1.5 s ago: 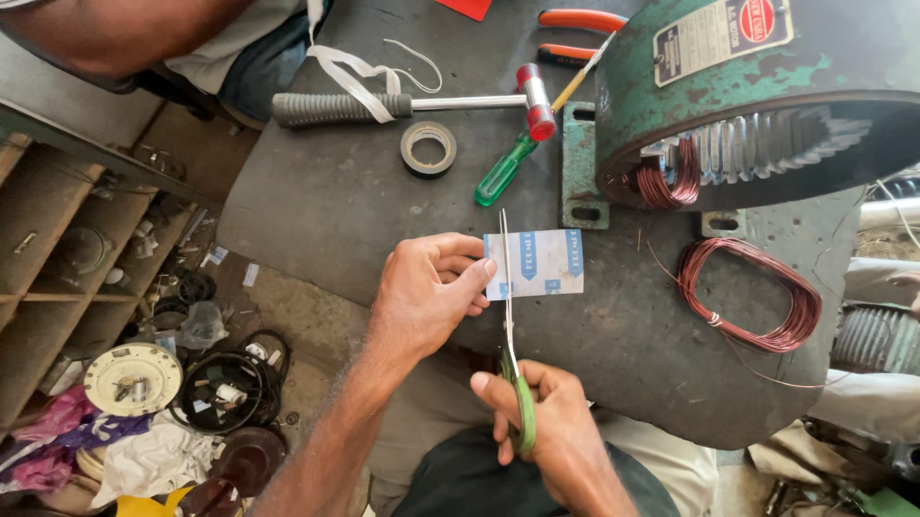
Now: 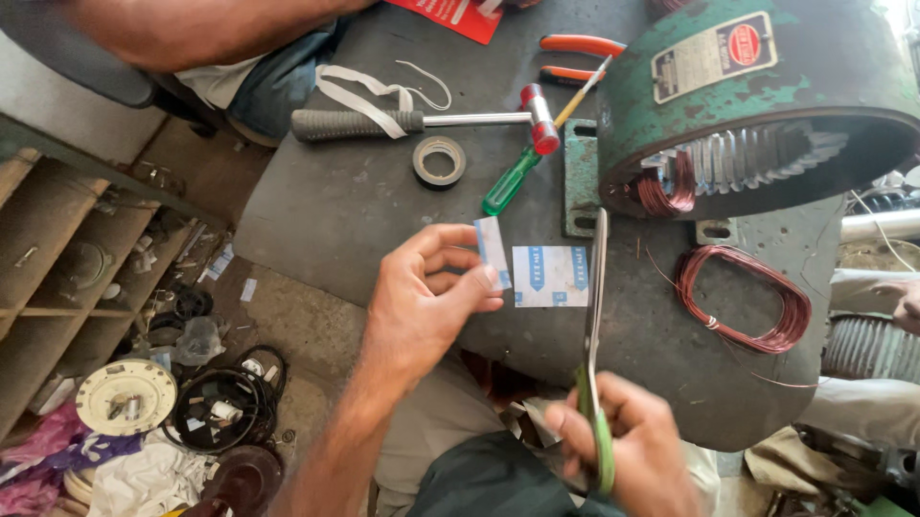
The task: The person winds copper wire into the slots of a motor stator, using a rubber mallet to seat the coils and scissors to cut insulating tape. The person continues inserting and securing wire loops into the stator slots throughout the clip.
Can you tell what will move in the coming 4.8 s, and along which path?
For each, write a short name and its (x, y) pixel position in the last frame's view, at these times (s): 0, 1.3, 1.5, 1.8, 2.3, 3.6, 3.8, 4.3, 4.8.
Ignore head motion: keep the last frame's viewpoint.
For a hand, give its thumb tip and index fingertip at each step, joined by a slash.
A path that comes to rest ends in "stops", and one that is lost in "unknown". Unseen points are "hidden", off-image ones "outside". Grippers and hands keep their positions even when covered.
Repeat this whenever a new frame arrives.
green-handled scissors: (591, 359) (553, 405) (552, 404) (556, 390) (551, 368) (517, 205) (522, 229) stops
narrow blue-white insulation paper strip: (492, 253) (537, 280) (539, 280) (534, 280) (540, 292) (479, 275) (503, 290) (634, 371) (667, 368)
left hand: (490, 266)/(489, 240) (536, 299)/(531, 275) (535, 302)/(529, 275) (533, 300)/(531, 276) (533, 312)/(527, 280) (473, 285)/(475, 275) (498, 297)/(501, 287) (617, 387)/(646, 341) (633, 384)/(669, 338)
right hand: (549, 416)/(555, 420) (532, 458)/(541, 470) (525, 455)/(538, 471) (525, 452)/(538, 460) (518, 423)/(516, 413) (531, 259)/(536, 235) (556, 305)/(555, 265) (642, 388)/(643, 358) (664, 391)/(664, 347)

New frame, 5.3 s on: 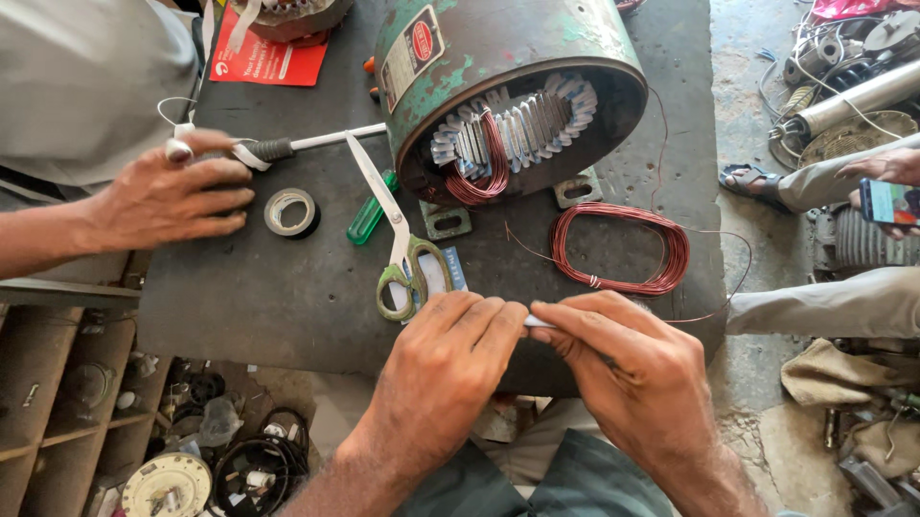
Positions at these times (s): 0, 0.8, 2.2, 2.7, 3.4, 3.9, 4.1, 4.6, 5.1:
narrow blue-white insulation paper strip: (535, 320) (541, 304) (557, 281) (520, 231) (472, 168) (471, 178) (471, 174) (461, 169) (458, 171)
green motor stator: (513, 89) (513, 89) (513, 89) (513, 89) (536, 75) (538, 78) (537, 83) (520, 86) (519, 88)
left hand: (504, 351)/(514, 305) (515, 328)/(518, 271) (572, 292)/(568, 273) (541, 288)/(536, 296) outside outside outside outside outside
right hand: (547, 338)/(543, 303) (552, 327)/(558, 296) (568, 314)/(550, 295) (547, 320)/(540, 296) (478, 182)/(488, 179) (471, 187)/(479, 191) (468, 182)/(478, 188) (464, 187)/(477, 186) (457, 192)/(471, 190)

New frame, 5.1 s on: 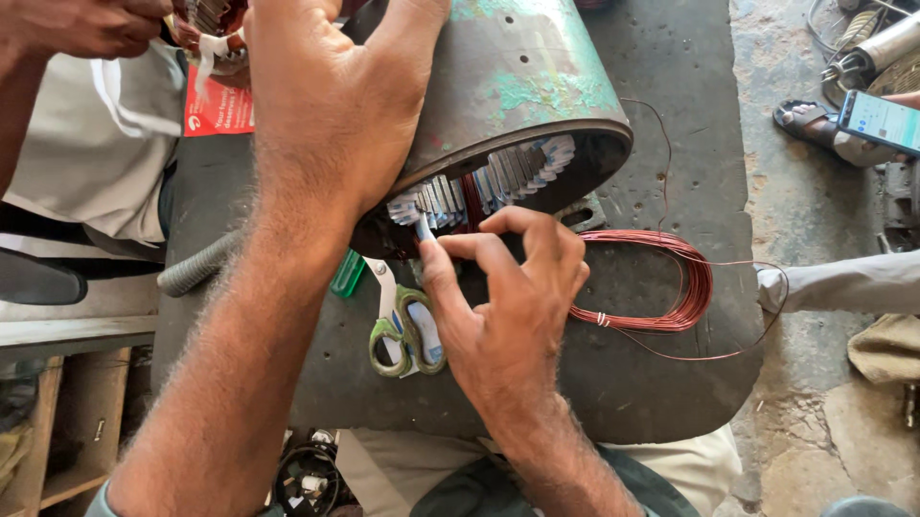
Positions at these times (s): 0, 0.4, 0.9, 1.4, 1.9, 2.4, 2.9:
green motor stator: (487, 119) (482, 116) (488, 116) (506, 126) (500, 130) (458, 127) (463, 124)
left hand: outside/(401, 14) outside outside outside/(451, 37) outside/(419, 73) outside/(411, 54) outside/(428, 51)
right hand: (428, 254)/(443, 248) (418, 252)/(441, 261) (421, 237)/(440, 238) (440, 242)/(455, 239) (454, 254)/(470, 227) (464, 270)/(477, 246) (465, 273)/(474, 227)

